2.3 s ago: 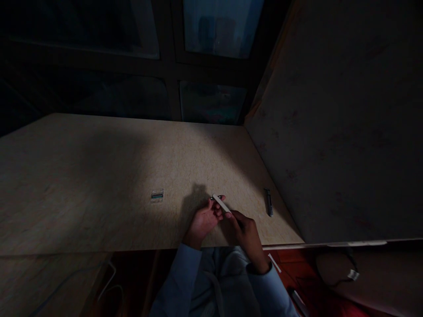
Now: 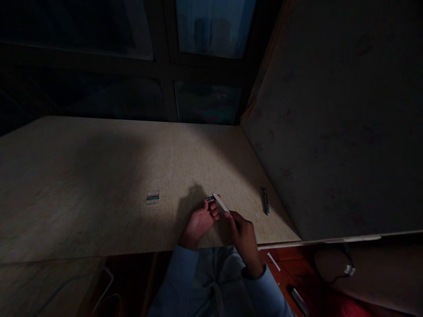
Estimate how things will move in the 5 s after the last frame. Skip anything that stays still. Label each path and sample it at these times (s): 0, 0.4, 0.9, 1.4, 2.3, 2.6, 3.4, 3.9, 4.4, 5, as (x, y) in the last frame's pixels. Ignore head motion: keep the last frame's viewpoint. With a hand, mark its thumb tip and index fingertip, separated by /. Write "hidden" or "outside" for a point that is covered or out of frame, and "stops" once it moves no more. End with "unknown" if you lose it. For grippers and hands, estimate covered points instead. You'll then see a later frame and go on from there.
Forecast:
white toothbrush with dark bristles: (225, 209) (221, 210) (221, 212) (227, 212) (229, 210) (230, 210) (236, 209) (244, 207) (251, 208) (267, 215)
razor cartridge with green strip: (211, 198) (211, 197) (212, 197) (211, 200) (214, 200) (213, 198) (215, 199) (225, 207) (241, 200) (260, 203)
left hand: (210, 199)/(215, 200) (210, 199)/(215, 199) (210, 200)/(217, 197) (210, 200)/(215, 201) (214, 203)/(219, 202) (210, 199)/(215, 201) (217, 203)/(218, 198) (228, 214)/(224, 203) (244, 207)/(244, 199) (284, 208)/(274, 208)
right hand: (226, 214)/(220, 215) (224, 215)/(218, 215) (222, 218)/(215, 217) (229, 218)/(222, 220) (229, 216)/(223, 218) (232, 216)/(227, 222) (240, 215)/(230, 221) (248, 212)/(238, 219) (253, 215)/(242, 222) (269, 221)/(256, 228)

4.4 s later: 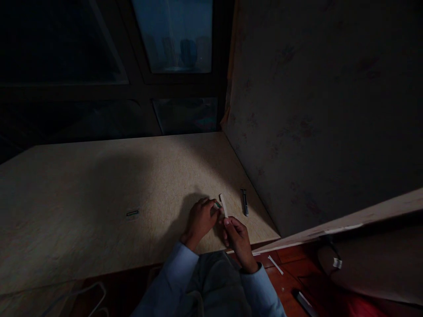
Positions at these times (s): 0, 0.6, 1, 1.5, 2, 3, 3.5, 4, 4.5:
white toothbrush with dark bristles: (225, 212) (242, 216) (244, 216) (252, 208) (230, 205) (229, 202) stops
razor cartridge with green strip: (217, 205) (239, 206) (252, 206) (251, 206) (250, 206) (250, 206) (250, 206) (250, 206) hidden
razor cartridge with green strip: (132, 213) (132, 213) (132, 213) (132, 213) (132, 213) (138, 214) (176, 214) (202, 212) (232, 209)
clear plastic cartridge case: (132, 213) (132, 213) (132, 213) (132, 213) (132, 213) (137, 214) (174, 215) (201, 221) hidden
left hand: (221, 211)/(220, 203) (262, 208)/(254, 209) (259, 211)/(252, 205) (241, 208)/(236, 195) (204, 220)/(206, 212) (140, 218)/(136, 204) (177, 221)/(173, 200) (207, 226)/(205, 203) (219, 214)/(216, 198)
right hand: (226, 219)/(219, 227) (242, 222)/(233, 232) (243, 222)/(234, 229) (253, 216)/(251, 214) (233, 211)/(231, 212) (232, 207)/(237, 211) (185, 221)/(182, 215) (205, 222)/(207, 222) (233, 213)/(232, 213)

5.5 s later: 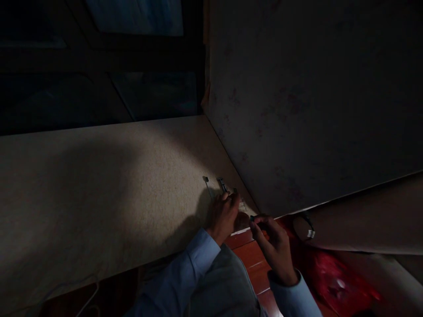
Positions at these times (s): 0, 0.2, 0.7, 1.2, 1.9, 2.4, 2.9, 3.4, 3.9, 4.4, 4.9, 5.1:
black and silver razor handle: (224, 188) (224, 188) (224, 188) (224, 188) (224, 188) (224, 185) (215, 190) (205, 195) (163, 223) (149, 212) stops
razor cartridge with green strip: hidden hidden hidden (241, 190) hidden hidden (238, 203) stops
razor cartridge with green strip: (252, 218) (253, 218) (244, 213) (242, 210) (242, 218) (242, 217) (241, 211) (235, 208) (185, 192) (147, 196) stops
left hand: (243, 211)/(240, 193) (238, 194)/(241, 188) (236, 191)/(237, 193) (238, 190)/(237, 190) (240, 200)/(237, 201) (240, 198)/(236, 197) (227, 188)/(223, 181) (207, 191)/(205, 184) (168, 211)/(176, 206) (145, 193)/(159, 201) (146, 195)/(158, 201) (143, 197)/(158, 197)
right hand: (252, 224)/(252, 226) (252, 223)/(251, 224) (244, 217)/(243, 218) (242, 214)/(241, 214) (244, 222)/(243, 222) (243, 220)/(242, 221) (241, 217)/(240, 218) (235, 211)/(235, 211) (187, 200)/(188, 192) (155, 196)/(154, 194) (148, 202)/(147, 196) (152, 203)/(146, 194)

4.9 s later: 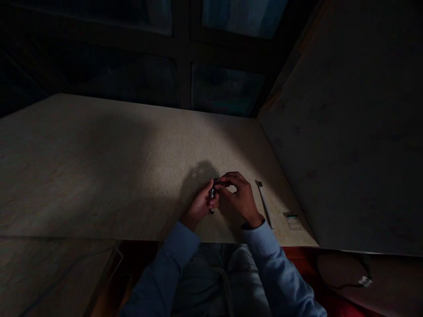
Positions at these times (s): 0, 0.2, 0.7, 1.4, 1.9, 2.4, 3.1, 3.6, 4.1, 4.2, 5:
razor cartridge with green strip: (219, 181) (219, 181) (221, 179) (222, 182) (227, 182) (223, 183) (225, 189) stops
left hand: (214, 179)/(220, 188) (214, 180)/(220, 185) (221, 186)/(221, 190) (220, 185)/(224, 190) (210, 179)/(222, 187) (215, 186)/(219, 197) (216, 194)/(222, 201) (218, 197)/(219, 207) (219, 198)/(219, 209) stops
right hand: (218, 187)/(218, 181) (219, 189)/(215, 179) (219, 191)/(218, 170) (218, 193)/(219, 181) (226, 188)/(227, 184) (223, 191)/(223, 181) (227, 197)/(223, 184) stops

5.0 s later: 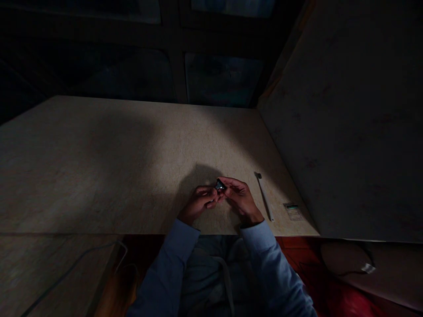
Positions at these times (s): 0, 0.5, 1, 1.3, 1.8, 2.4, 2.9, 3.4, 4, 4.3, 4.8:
white toothbrush with dark bristles: (264, 196) (264, 196) (264, 196) (264, 196) (264, 196) (264, 196) (264, 196) (264, 196) (263, 195) (271, 196) (274, 195)
black and silver razor handle: (214, 194) (215, 193) (216, 192) (217, 192) (218, 190) (220, 188) (224, 191) (223, 191) (239, 198) (242, 199) (260, 197)
razor cartridge with green strip: (291, 207) (291, 207) (291, 207) (291, 207) (291, 207) (291, 207) (291, 207) (284, 188) stops
razor cartridge with green strip: (221, 185) (223, 185) (223, 183) (225, 184) (226, 182) (225, 172) (232, 175) (232, 176) (237, 179) (242, 181) (260, 181)
clear plastic cartridge case: (293, 211) (293, 211) (293, 211) (293, 211) (293, 211) (293, 211) (293, 211) (284, 194) (282, 188) stops
left hand: (217, 192)/(214, 201) (219, 193)/(219, 201) (219, 189)/(214, 199) (222, 193)/(215, 200) (220, 188)/(215, 198) (218, 185)/(223, 179) (223, 189)/(223, 181) (223, 188)/(221, 183) (239, 191)/(231, 188) (244, 193)/(236, 191) (262, 190)/(255, 188)
right hand: (224, 192)/(219, 180) (224, 193)/(219, 181) (224, 191)/(220, 180) (226, 190)/(222, 179) (226, 188)/(223, 178) (235, 202)/(235, 187) (299, 216)/(300, 206) (283, 195)/(287, 189) (266, 204)/(267, 205) (272, 204)/(272, 205) (277, 204)/(273, 202)

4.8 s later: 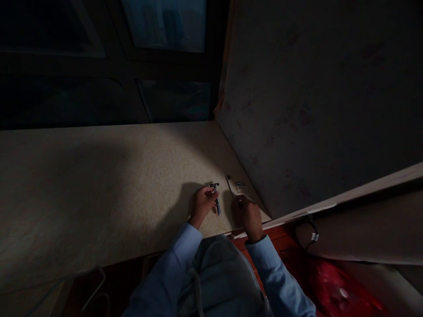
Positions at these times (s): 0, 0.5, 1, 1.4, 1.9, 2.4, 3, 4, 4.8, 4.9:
black and silver razor handle: (216, 199) (221, 192) stops
left hand: (220, 193)/(216, 192) (222, 187)/(221, 185) (221, 186)/(220, 184) (222, 186)/(220, 185) (222, 187)/(221, 185) (223, 187)/(221, 186) (223, 188)/(222, 187) (149, 209)/(143, 223) (154, 206)/(143, 222) (155, 205)/(142, 222)
right hand: (236, 202)/(234, 201) (243, 190)/(239, 184) (243, 189)/(235, 186) (242, 188)/(235, 185) (246, 189)/(238, 185) (243, 195)/(238, 194) (244, 195)/(239, 193) (180, 201)/(183, 210) (187, 197)/(196, 208) (188, 196)/(198, 208)

